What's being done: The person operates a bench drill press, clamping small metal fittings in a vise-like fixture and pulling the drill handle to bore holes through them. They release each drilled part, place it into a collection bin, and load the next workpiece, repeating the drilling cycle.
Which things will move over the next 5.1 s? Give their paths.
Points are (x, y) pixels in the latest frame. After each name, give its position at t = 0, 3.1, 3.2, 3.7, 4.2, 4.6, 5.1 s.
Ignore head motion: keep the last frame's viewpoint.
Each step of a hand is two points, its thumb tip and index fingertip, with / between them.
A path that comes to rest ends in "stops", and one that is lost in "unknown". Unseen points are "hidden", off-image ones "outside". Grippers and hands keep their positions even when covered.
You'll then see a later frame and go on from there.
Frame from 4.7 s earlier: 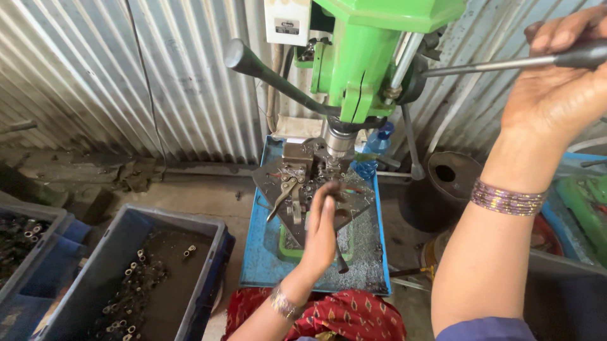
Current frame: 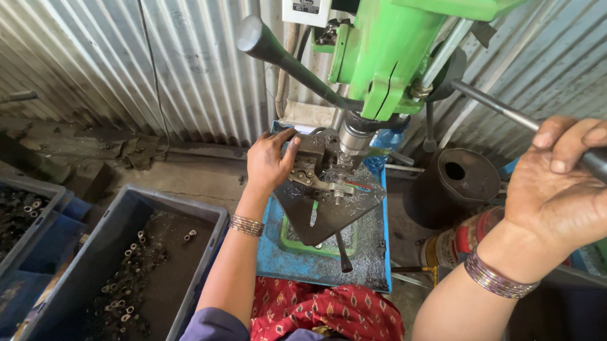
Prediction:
drill press feed handle: hidden hidden hidden hidden (486, 153) (539, 116) (558, 72)
metal toggle clamp: (311, 181) (313, 182) (313, 182) (313, 182) (314, 181) (303, 184) (296, 194)
left hand: (298, 139)/(292, 130) (294, 137)/(292, 132) (294, 137)/(292, 132) (295, 137)/(293, 132) (294, 135)/(292, 130) (268, 152)/(265, 158) (326, 175)/(346, 169)

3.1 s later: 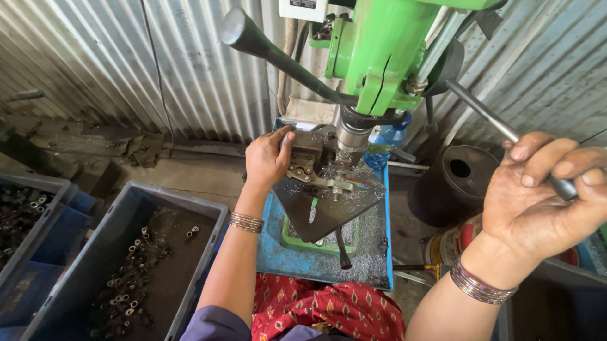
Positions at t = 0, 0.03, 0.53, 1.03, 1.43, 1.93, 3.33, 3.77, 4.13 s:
drill press feed handle: hidden hidden hidden (482, 149) (535, 110) (554, 66) (562, 71) (556, 70) (553, 71)
metal toggle clamp: (311, 178) (311, 178) (311, 178) (312, 177) (302, 180) (295, 189) stops
small metal fitting: hidden hidden hidden hidden hidden (338, 173) (384, 230) (384, 239) (387, 237)
left hand: (293, 133)/(291, 128) (293, 133)/(291, 128) (293, 133)/(292, 127) (292, 131)/(290, 126) (267, 148)/(264, 154) (324, 171)/(345, 165) (364, 217)/(377, 201) (377, 221)/(397, 223) (384, 241)/(398, 215)

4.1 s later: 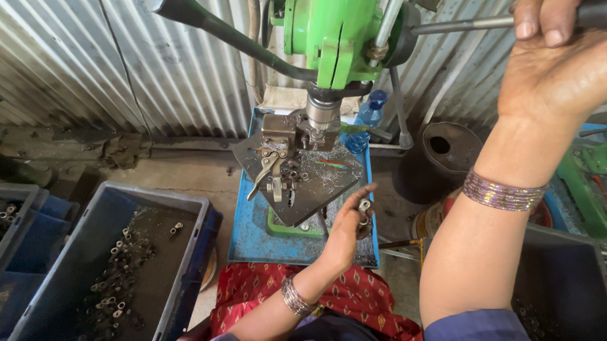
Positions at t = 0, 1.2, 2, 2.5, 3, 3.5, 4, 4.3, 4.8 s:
drill press feed handle: (507, 22) (510, 26) (508, 28) (509, 29) (505, 31) (495, 28) (481, 29) (486, 30) (490, 34)
small metal fitting: (364, 210) (369, 210) (368, 213) (357, 205) (353, 205) (325, 267) hidden hidden hidden
left hand: (361, 215)/(374, 187) (380, 222)/(373, 191) (373, 224)/(369, 196) (370, 215)/(353, 192) (365, 214)/(348, 192) (326, 271)/(331, 266) (258, 208)/(250, 188) (235, 199)/(228, 190) (279, 191)/(272, 174)
right hand: outside/(572, 117) outside/(573, 129) outside/(575, 137) outside/(568, 136) outside/(559, 138) (581, 118)/(535, 131) (553, 114)/(510, 127) (556, 109)/(513, 123) (567, 109)/(522, 124)

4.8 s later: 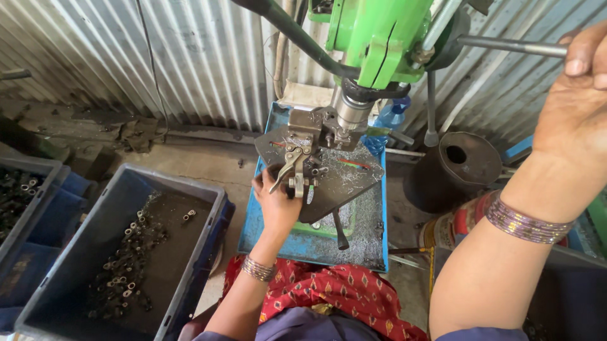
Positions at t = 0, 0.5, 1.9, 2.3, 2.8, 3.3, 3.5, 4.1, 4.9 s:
metal toggle clamp: (291, 166) (291, 166) (291, 166) (291, 166) (291, 166) (291, 166) (291, 166) (291, 166) (301, 157)
small metal fitting: hidden hidden (347, 178) (359, 187) (333, 159) (331, 158) (336, 157) (334, 152) (341, 145)
left hand: (299, 188)/(293, 171) (299, 199)/(288, 192) (344, 181)/(348, 174) (349, 183)/(361, 181) (328, 159)/(330, 154) (333, 162)/(318, 157) (334, 163)/(322, 155) (335, 156)/(328, 149) (324, 159)/(317, 136)
right hand: outside/(565, 141) outside/(568, 148) outside/(578, 158) outside/(570, 159) outside/(574, 161) outside/(573, 161) outside/(567, 161) outside/(565, 166) (600, 149)/(554, 160)

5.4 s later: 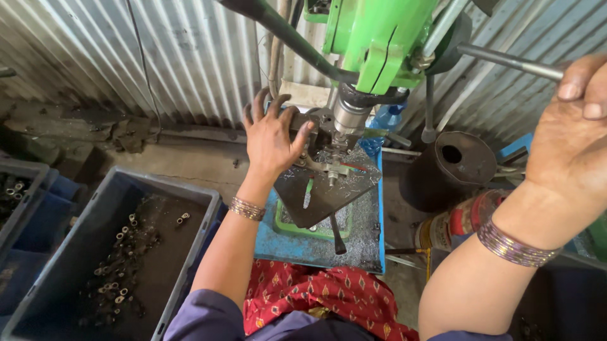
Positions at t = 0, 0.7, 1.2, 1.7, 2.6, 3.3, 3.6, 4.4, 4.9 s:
drill press feed handle: (541, 69) (535, 91) (527, 94) (524, 97) (522, 102) (523, 109) (521, 111) (517, 115) (505, 116)
left hand: (310, 123)/(295, 110) (303, 119)/(294, 110) (301, 117)/(294, 110) (301, 115)/(294, 109) stops
right hand: (590, 162)/(545, 172) (579, 156)/(536, 167) (562, 156)/(522, 167) (553, 158)/(516, 169) (547, 163)/(510, 173) (546, 173)/(510, 183) (543, 173)/(508, 183) (538, 171)/(504, 181) (548, 169)/(512, 180)

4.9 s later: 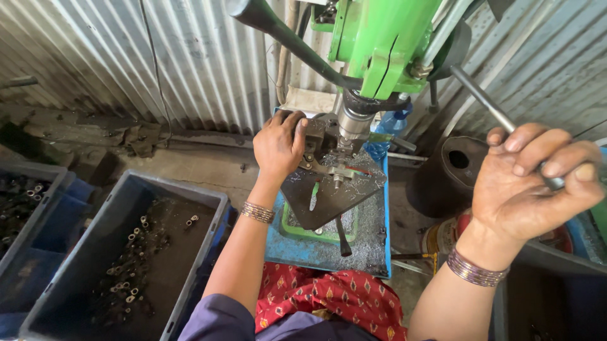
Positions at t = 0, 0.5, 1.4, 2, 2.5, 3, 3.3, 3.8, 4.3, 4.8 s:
drill press feed handle: (506, 124) (526, 114) (567, 48) (560, 47) (566, 48) (570, 48) (572, 49) (570, 49) stops
metal toggle clamp: (313, 166) (307, 184) (307, 184) (307, 184) (307, 184) (307, 184) (307, 184) (307, 184) (307, 184) (299, 183)
small metal fitting: (341, 155) (341, 155) (352, 196) hidden hidden hidden hidden hidden hidden hidden
small metal fitting: hidden hidden (319, 181) (319, 181) (328, 189) (358, 186) (345, 172) (343, 168) (343, 161) (347, 160)
left hand: (304, 119)/(301, 114) (299, 131)/(279, 129) (334, 184)/(353, 177) (415, 235)/(401, 206) (358, 203)/(341, 178) (365, 186)/(362, 176) (335, 173)/(333, 163) (337, 174)/(332, 162) (341, 159)/(342, 159) (340, 184)/(340, 162)
right hand: (548, 176)/(513, 187) outside/(579, 146) outside outside outside outside outside outside outside outside

